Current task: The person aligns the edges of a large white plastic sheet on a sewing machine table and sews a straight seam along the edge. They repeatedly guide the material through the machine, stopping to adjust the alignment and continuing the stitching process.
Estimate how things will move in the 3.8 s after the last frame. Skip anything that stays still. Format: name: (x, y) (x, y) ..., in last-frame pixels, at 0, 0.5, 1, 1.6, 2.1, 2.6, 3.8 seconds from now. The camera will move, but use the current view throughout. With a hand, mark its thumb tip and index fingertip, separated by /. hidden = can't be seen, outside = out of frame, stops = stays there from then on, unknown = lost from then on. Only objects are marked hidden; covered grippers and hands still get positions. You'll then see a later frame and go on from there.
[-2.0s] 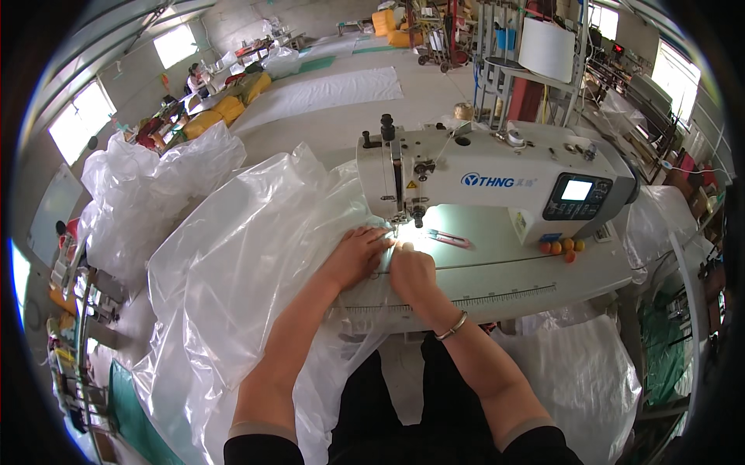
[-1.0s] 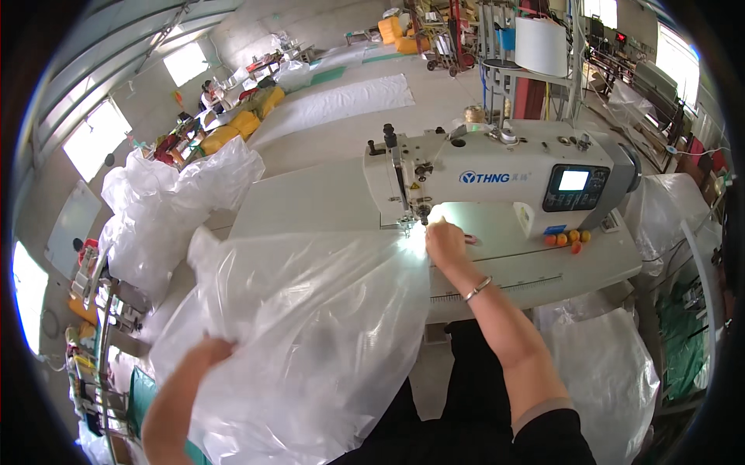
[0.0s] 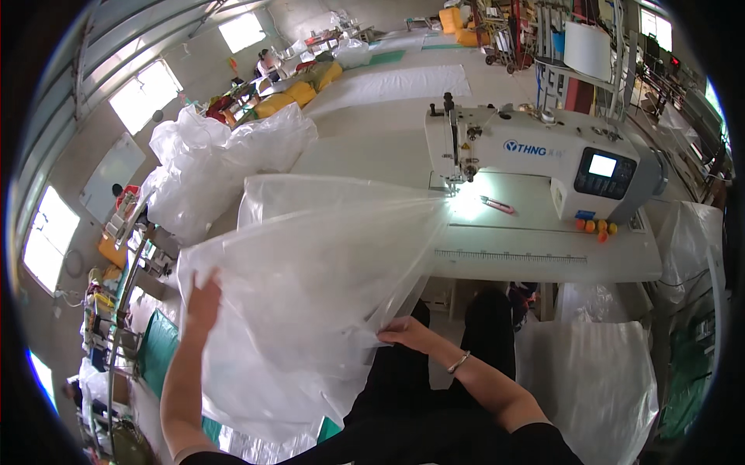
large translucent white plastic sheet: (305, 296) (284, 303) (260, 249) (237, 221) (253, 245) (270, 262) (322, 299)
left hand: (227, 303)/(228, 293) (398, 348)/(397, 333) (216, 247)/(220, 232) (215, 230)/(209, 244) (231, 234)/(241, 225) (187, 234)/(184, 216) (323, 349)/(330, 336)
right hand: (385, 334)/(379, 329) (302, 296)/(294, 260) (356, 249)/(352, 232) (347, 210)/(343, 200) (330, 224)/(333, 218) (307, 345)/(310, 339) (473, 269)/(484, 277)

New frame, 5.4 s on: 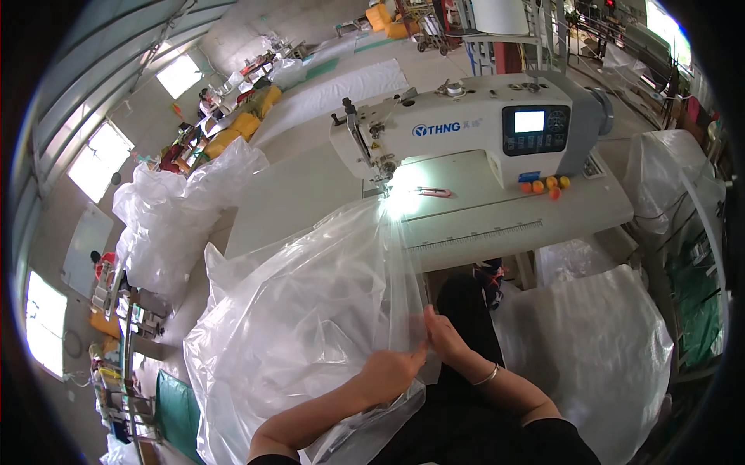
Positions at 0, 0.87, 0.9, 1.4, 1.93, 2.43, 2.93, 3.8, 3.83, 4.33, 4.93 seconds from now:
large translucent white plastic sheet: (309, 331) (298, 307) (299, 307) (304, 309) (303, 310) (301, 310) (302, 310) (304, 313) stops
left hand: (417, 368)/(424, 349) (357, 217)/(359, 206) (370, 222)/(371, 207) (394, 219)/(392, 210) (398, 220)/(396, 210) (393, 217)/(392, 198) (398, 218)/(395, 211) (392, 210)/(395, 202) (393, 210)/(395, 202) (395, 216)/(399, 208) (391, 208)/(395, 202)
right hand: (418, 319)/(409, 328) (404, 329)/(394, 337) (404, 330)/(395, 338) (412, 245)/(412, 254) (405, 196)/(413, 201) (401, 203)/(403, 203) (408, 203)/(414, 204) (402, 208)/(403, 208) (402, 208)/(403, 209) (407, 212)/(416, 209) (405, 212)/(402, 207)

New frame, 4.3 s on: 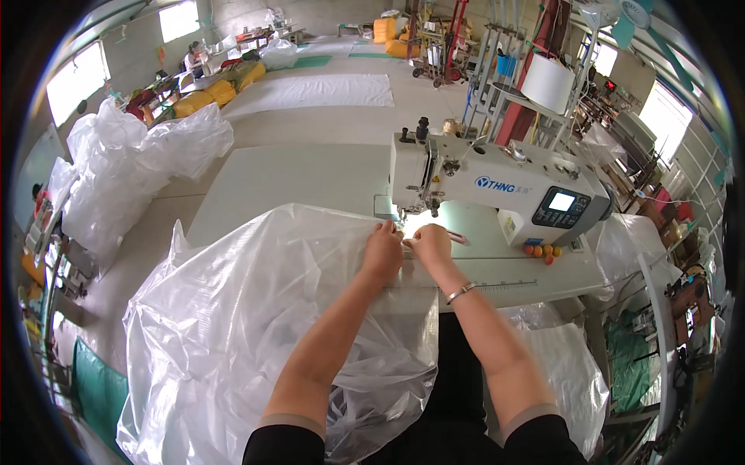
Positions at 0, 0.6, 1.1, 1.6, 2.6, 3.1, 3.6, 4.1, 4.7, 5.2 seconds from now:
large translucent white plastic sheet: (274, 331) (272, 334) (277, 332) (281, 329) (284, 322) (286, 330) (253, 344) (257, 368) (274, 372) (291, 384)
left hand: (395, 245)/(399, 237) (391, 235)/(395, 230) (398, 238)/(403, 234) (400, 240)/(401, 238) (394, 244)/(389, 233) (372, 355)/(375, 322) (277, 423)/(265, 406) (249, 440)/(246, 439) (367, 414)/(370, 407) (392, 416)/(395, 412)
right hand: (407, 243)/(416, 242) (406, 244)/(403, 237) (420, 279)/(418, 274) (413, 267)/(419, 265) (397, 274)/(398, 270) (393, 244)/(394, 238) (387, 380)/(390, 371) (338, 431)/(335, 434) (444, 379)/(452, 370) (397, 437)/(405, 431)

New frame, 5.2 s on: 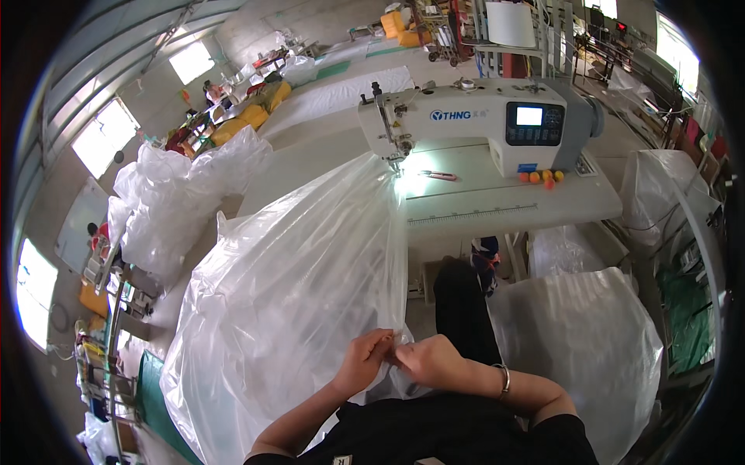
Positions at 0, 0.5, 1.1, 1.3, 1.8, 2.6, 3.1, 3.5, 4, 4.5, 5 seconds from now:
large translucent white plastic sheet: (297, 302) (294, 295) (296, 286) (292, 282) (299, 262) (298, 256) (294, 274) (286, 281) (292, 279) (293, 277) (295, 263)
left hand: (390, 340)/(395, 339) (395, 340)/(393, 338) (398, 352)/(395, 349) (395, 347)/(390, 345) (376, 326)/(368, 304) (379, 325)/(371, 307) (324, 359)/(328, 365) (366, 336)/(356, 313) (382, 325)/(389, 306) (385, 299)/(392, 299) (410, 305)/(415, 297)
right hand: (395, 363)/(404, 358) (360, 282)/(359, 285) (410, 202)/(413, 202) (409, 213)/(411, 212) (412, 262)/(413, 242) (404, 201)/(406, 202) (402, 229)/(407, 221) (367, 356)/(364, 353) (428, 292)/(430, 288) (398, 306)/(394, 297) (376, 291)/(370, 284)

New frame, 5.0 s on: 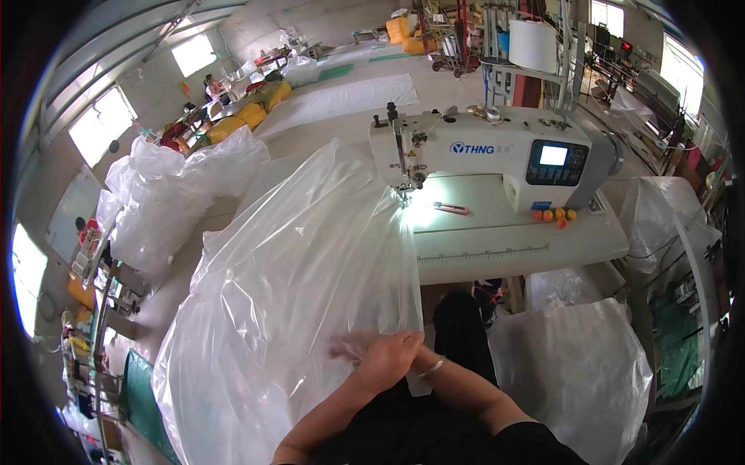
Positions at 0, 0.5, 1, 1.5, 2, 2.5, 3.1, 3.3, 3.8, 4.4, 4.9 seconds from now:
large translucent white plastic sheet: (291, 296) (291, 289) (289, 277) (293, 280) (290, 271) (289, 261) (286, 268) (281, 266) (274, 271) (286, 291) (305, 278)
left hand: (413, 347)/(419, 340) (405, 352)/(410, 342) (393, 306)/(394, 303) (413, 280)/(416, 273) (401, 265)/(408, 252) (393, 237)/(401, 226) (406, 239)/(403, 227) (408, 236)/(408, 219) (370, 244)/(375, 227) (386, 278)/(389, 257) (409, 236)/(395, 209)
right hand: (375, 326)/(369, 317) (410, 251)/(417, 249) (409, 238)/(413, 237) (420, 259)/(425, 258) (410, 277)/(416, 277) (401, 256)/(409, 252) (511, 193)/(513, 186) (623, 152)/(632, 150) (609, 202)/(611, 200) (403, 285)/(389, 268) (423, 288)/(414, 270)

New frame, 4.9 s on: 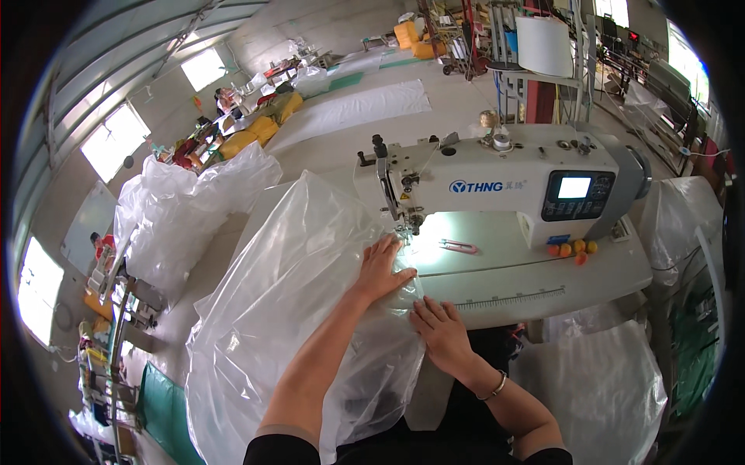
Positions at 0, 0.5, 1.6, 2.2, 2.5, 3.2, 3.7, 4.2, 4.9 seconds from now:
left hand: (413, 272)/(399, 242) (412, 270)/(401, 239) (386, 215)/(383, 211) (395, 220)/(395, 217) (392, 216)/(393, 216) (330, 248)/(331, 251) (401, 225)/(405, 224) (356, 216)/(359, 214) (349, 211)/(354, 209)
right hand: (425, 332)/(415, 314) (422, 333)/(413, 311) (437, 291)/(436, 287) (388, 243)/(391, 244) (390, 253)/(391, 249) (389, 232)/(383, 233) (389, 250)/(392, 252) (418, 283)/(419, 279) (408, 213)/(404, 210)

